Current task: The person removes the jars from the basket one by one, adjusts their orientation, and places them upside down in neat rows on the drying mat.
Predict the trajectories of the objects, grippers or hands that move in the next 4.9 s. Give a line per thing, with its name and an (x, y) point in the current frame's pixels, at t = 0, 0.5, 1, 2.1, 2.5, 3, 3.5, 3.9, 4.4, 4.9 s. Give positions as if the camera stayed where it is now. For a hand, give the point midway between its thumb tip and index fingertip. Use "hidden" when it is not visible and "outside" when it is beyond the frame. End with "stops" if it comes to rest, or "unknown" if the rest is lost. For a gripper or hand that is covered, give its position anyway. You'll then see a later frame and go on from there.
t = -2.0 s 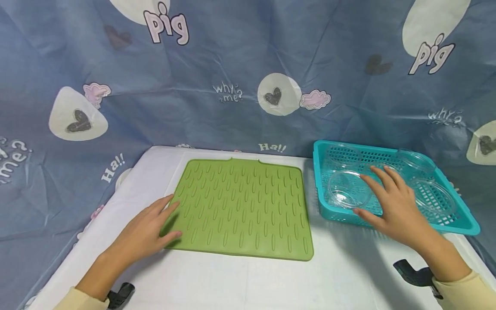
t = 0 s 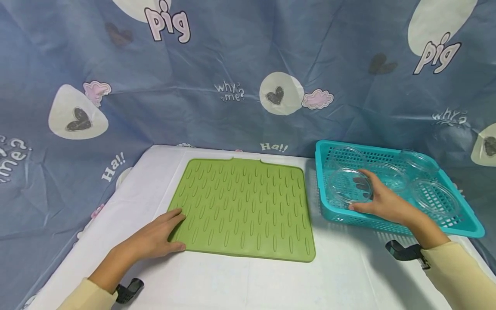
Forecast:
clear plastic jar: (346, 187) (347, 185) (363, 180) (367, 150) (343, 140) (290, 151) (259, 172) (255, 180) (253, 183) (249, 191)
left hand: (181, 232) (181, 231) (180, 232) (180, 233) (181, 232) (180, 232) (181, 231) (181, 231) (196, 192) (236, 182)
right hand: (348, 185) (348, 187) (363, 176) (366, 134) (340, 128) (278, 146) (244, 167) (238, 178) (236, 181) (231, 188)

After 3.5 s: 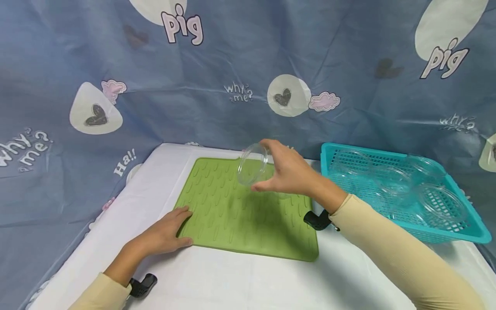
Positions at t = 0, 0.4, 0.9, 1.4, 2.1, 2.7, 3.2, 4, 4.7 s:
clear plastic jar: (266, 170) (261, 178) (260, 180) (255, 188) (251, 194) (250, 203) (254, 201) (250, 195) (244, 173)
left hand: (188, 226) (188, 227) (204, 188) (243, 179) (239, 188) (228, 194) (226, 190) (220, 199) (187, 232)
right hand: (251, 165) (245, 176) (243, 178) (238, 185) (236, 193) (254, 202) (265, 198) (265, 188) (250, 167)

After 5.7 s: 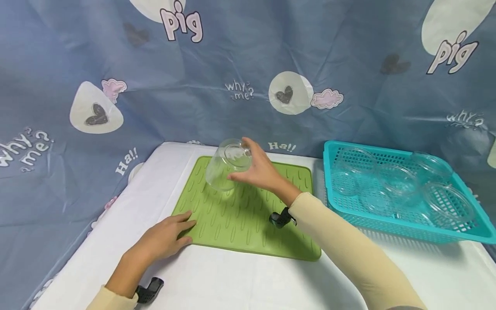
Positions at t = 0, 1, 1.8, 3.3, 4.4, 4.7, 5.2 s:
clear plastic jar: (229, 165) (220, 160) (213, 160) stops
right hand: (229, 156) (218, 147) (211, 149) (213, 149) (334, 149) (350, 150) (352, 157)

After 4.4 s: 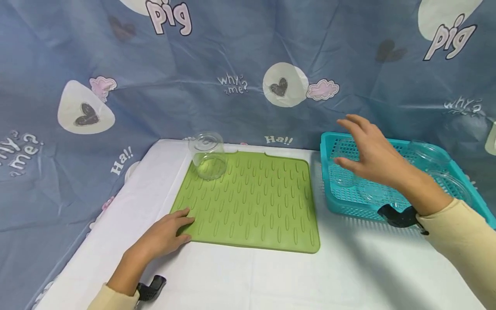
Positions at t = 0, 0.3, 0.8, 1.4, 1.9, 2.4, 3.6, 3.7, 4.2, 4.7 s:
clear plastic jar: (348, 162) (348, 162) (348, 162) (348, 162) (347, 159) (346, 154) (352, 134) (351, 134) (341, 135) (331, 135)
right hand: (329, 142) (346, 142) (349, 149) (344, 149) (344, 149) (346, 142) (352, 121) (351, 120) unknown

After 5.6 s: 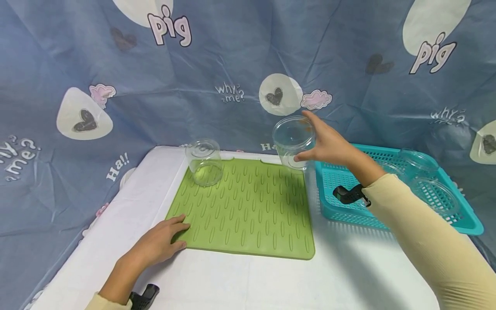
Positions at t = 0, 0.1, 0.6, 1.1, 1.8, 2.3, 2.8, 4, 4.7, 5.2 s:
clear plastic jar: (295, 143) (292, 144) (274, 158) (255, 176) (252, 186) (261, 192) (258, 193) (256, 207) (241, 210) (241, 213)
left hand: (184, 235) (184, 235) (184, 235) (184, 235) (184, 236) (183, 234) (212, 202) (237, 201) (212, 203) (213, 201)
right hand: (293, 134) (289, 134) (268, 150) (243, 173) (241, 186) (251, 192) (249, 194) (235, 210) (251, 212) (258, 212)

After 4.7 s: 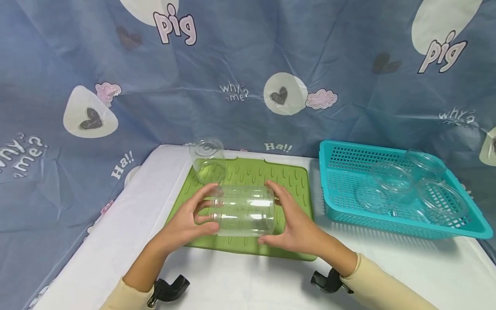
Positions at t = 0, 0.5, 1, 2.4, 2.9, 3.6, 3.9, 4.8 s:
clear plastic jar: (244, 210) (245, 212) (257, 210) (258, 176) (254, 176) (250, 172) (251, 170) (247, 166)
left hand: (216, 202) (217, 201) (197, 222) (184, 232) stops
right hand: (255, 211) (262, 212) (272, 209) (255, 166) (253, 164) (248, 162) (247, 159) (243, 155)

